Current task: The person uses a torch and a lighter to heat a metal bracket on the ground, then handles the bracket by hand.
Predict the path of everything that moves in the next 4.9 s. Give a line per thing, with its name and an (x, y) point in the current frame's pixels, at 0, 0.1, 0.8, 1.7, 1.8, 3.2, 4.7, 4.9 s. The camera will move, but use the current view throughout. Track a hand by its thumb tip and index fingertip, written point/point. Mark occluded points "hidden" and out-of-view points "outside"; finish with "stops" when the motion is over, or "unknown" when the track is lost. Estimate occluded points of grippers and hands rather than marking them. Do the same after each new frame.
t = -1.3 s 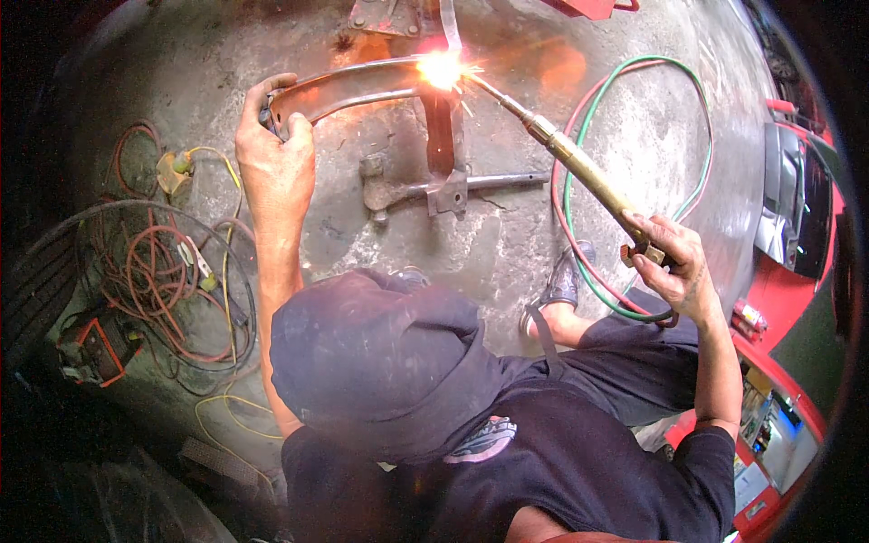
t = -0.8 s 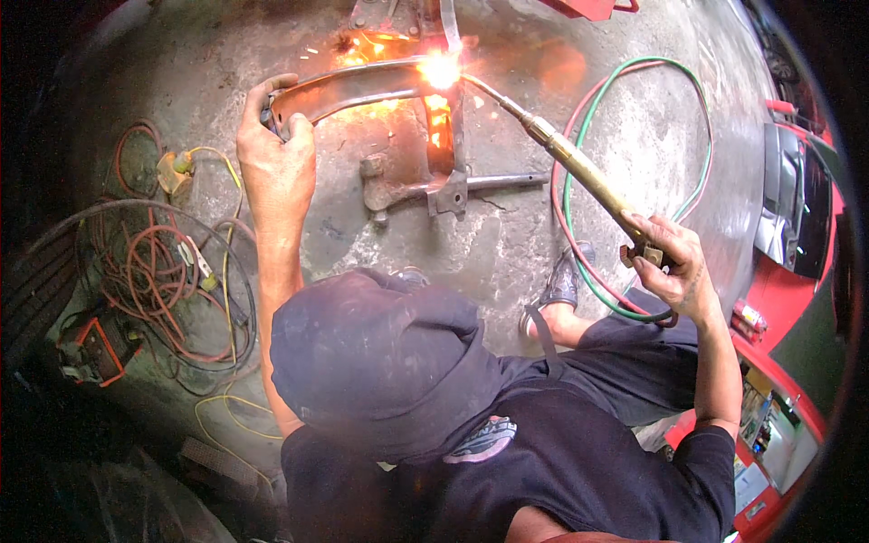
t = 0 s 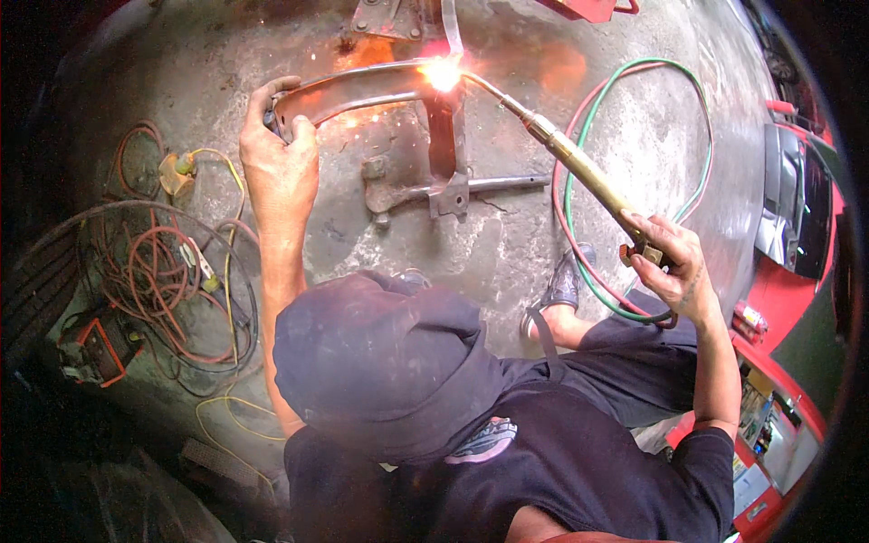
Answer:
brass gas torch with hoses: (573, 156) (573, 156) (573, 160) (573, 161) (573, 162) (573, 161) (669, 112) (677, 104)
left hand: (300, 120)/(298, 80) (297, 121)/(297, 83) (297, 121)/(296, 83) (299, 117)/(294, 79) (298, 119)/(295, 79) (296, 119)/(294, 83) (298, 132)/(281, 113) (297, 131)/(281, 123)
right hand: (639, 261)/(628, 214) (639, 261)/(627, 213) (635, 262)/(627, 216) (638, 264)/(628, 218) (638, 263)/(626, 218) (637, 263)/(627, 216) (697, 249)/(706, 192) (698, 243)/(708, 187)

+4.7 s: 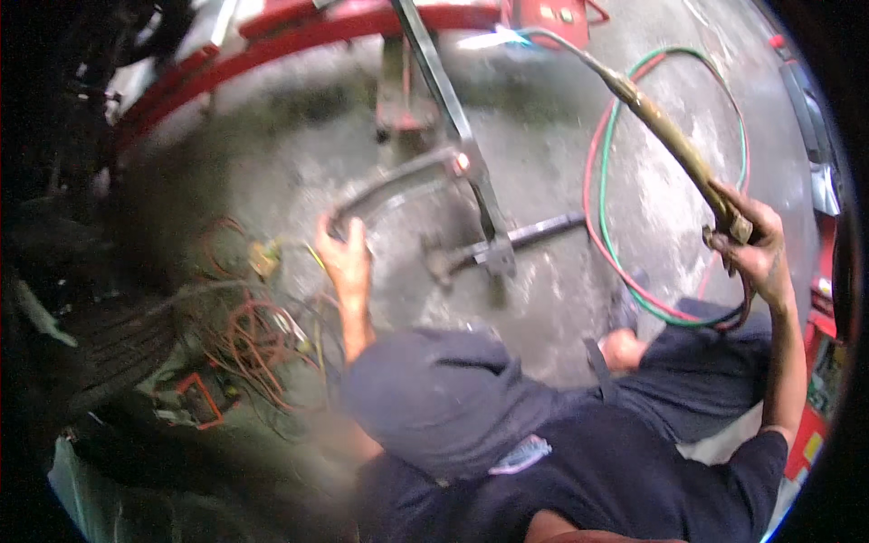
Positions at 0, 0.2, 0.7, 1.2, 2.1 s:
brass gas torch with hoses: (654, 119) (658, 108) (655, 120) (662, 116) (671, 110)
small blue lighter: hidden hidden hidden (334, 227) (348, 246)
left hand: (357, 219)/(341, 205) (357, 218)/(343, 212) (354, 220)/(333, 216) (352, 216)/(345, 214) (360, 239)/(345, 230)
right hand: (716, 247)/(712, 186) (715, 241)/(712, 180) (708, 244)/(709, 182) (715, 241)/(710, 179) (725, 232)/(726, 171)

